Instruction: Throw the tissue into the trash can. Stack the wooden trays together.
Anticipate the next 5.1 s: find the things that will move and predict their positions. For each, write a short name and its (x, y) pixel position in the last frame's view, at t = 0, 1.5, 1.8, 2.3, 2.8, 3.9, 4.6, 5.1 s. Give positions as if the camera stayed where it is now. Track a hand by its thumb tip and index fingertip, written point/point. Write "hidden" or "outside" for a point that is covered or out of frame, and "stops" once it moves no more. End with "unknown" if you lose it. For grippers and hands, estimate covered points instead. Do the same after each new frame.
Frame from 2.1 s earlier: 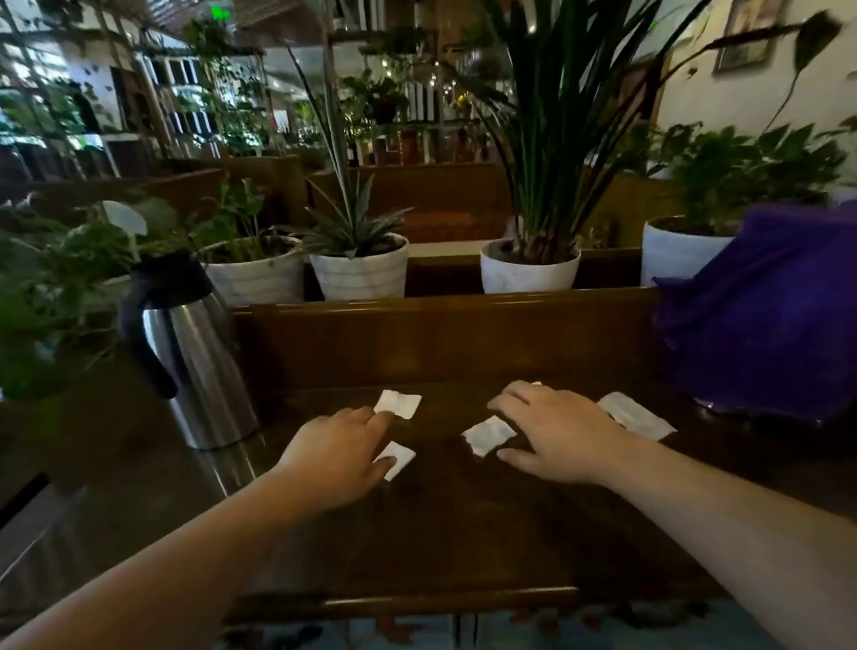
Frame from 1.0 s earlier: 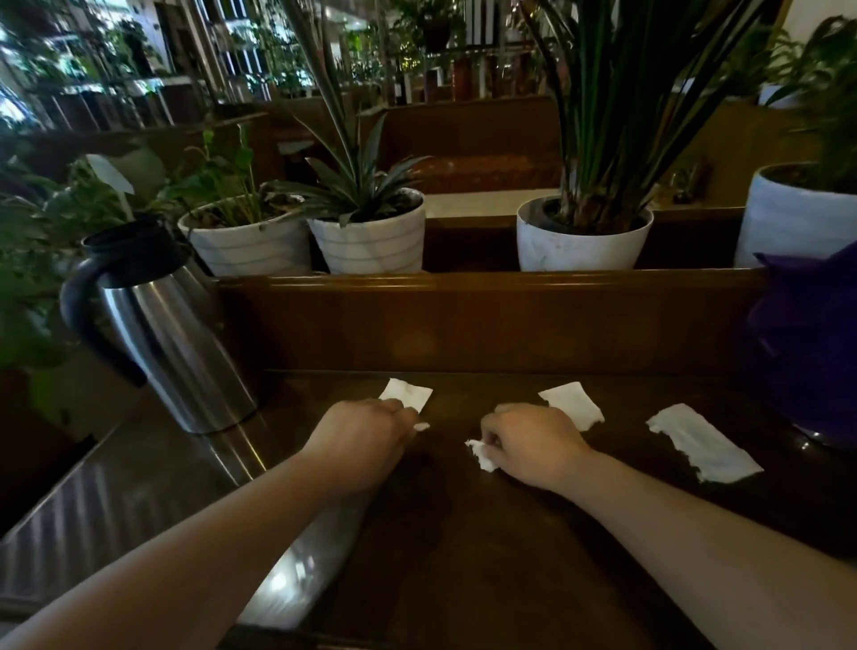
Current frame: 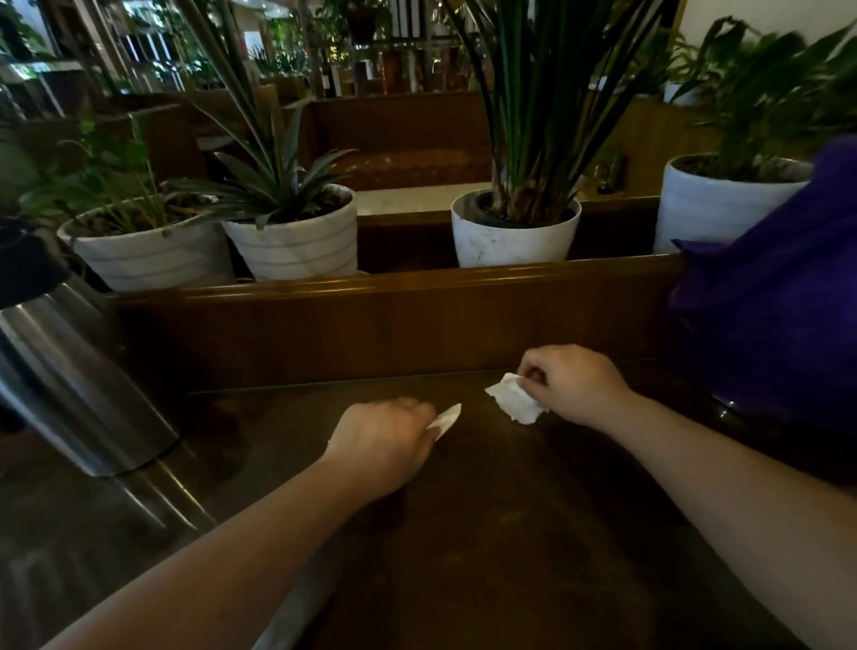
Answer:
square white tissue: (445, 420) (574, 428) (626, 480) outside outside outside hidden hidden
crumpled white tissue: (516, 398) (643, 423) (710, 476) outside hidden outside outside outside
left hand: (444, 420)/(440, 412) (595, 434)/(584, 426) (646, 497)/(636, 477) outside outside outside outside unknown
right hand: (515, 376)/(516, 374) (664, 440)/(661, 435) (738, 506)/(742, 504) outside unknown

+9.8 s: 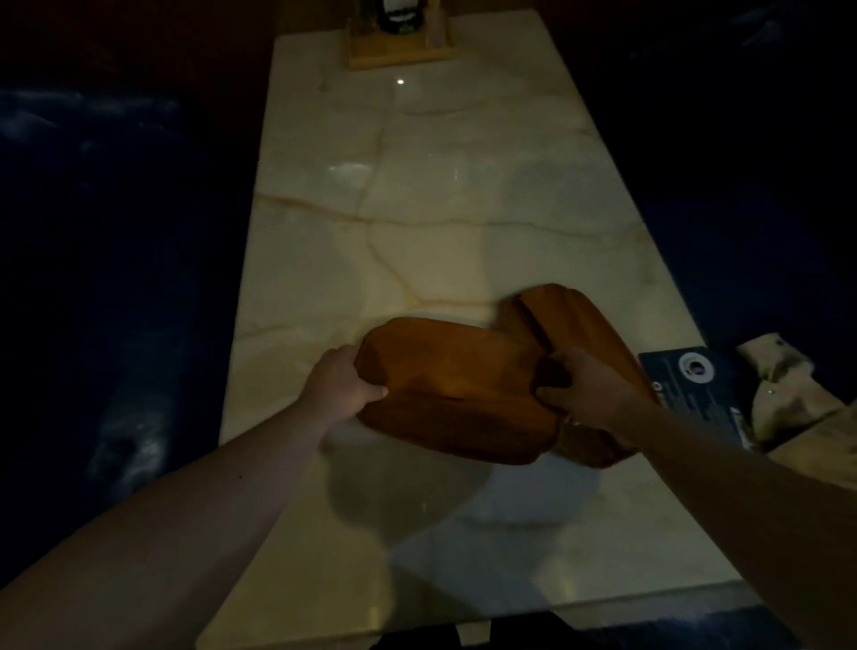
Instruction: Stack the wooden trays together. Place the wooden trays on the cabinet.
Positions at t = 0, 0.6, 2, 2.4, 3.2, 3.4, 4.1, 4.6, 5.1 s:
plain wooden tray: (457, 390) (565, 365) (575, 372) (569, 389) (555, 395) (554, 395) (560, 372) (378, 449) hidden
dark-striped wooden tray: (583, 351) hidden hidden hidden hidden hidden (557, 443) (425, 526) outside
left hand: (394, 394)/(369, 369) (512, 322)/(501, 292) (541, 304)/(506, 304) (501, 354)/(467, 357) (464, 397)/(455, 420) (473, 384)/(449, 414) (456, 362)/(445, 350) (187, 535)/(187, 500) unknown
right hand: (531, 391)/(546, 359) (651, 424)/(662, 397) (651, 430)/(649, 424) (672, 404)/(659, 400) (636, 369)/(635, 368) (637, 384)/(639, 396) (647, 337)/(642, 341) (480, 360)/(462, 350) unknown

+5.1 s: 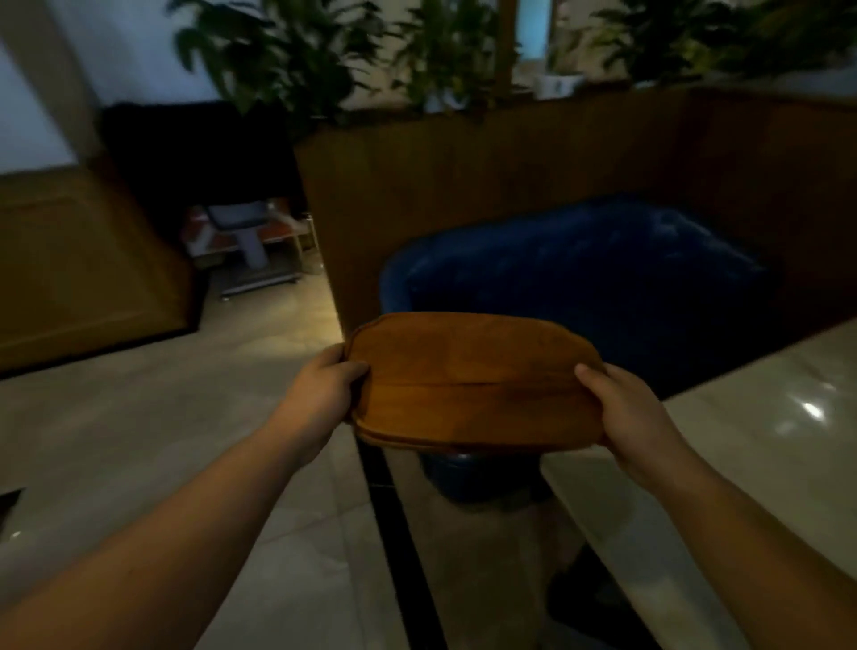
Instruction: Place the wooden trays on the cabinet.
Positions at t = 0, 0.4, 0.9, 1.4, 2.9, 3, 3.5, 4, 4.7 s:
plain wooden tray: (475, 381) (197, 380) outside outside hidden hidden hidden hidden hidden
dark-striped wooden tray: (462, 448) (208, 446) outside outside hidden hidden hidden hidden hidden
left hand: (364, 362)/(371, 353) (42, 406)/(56, 387) outside unknown
right hand: (572, 361)/(559, 366) (298, 324)/(297, 332) outside outside unknown

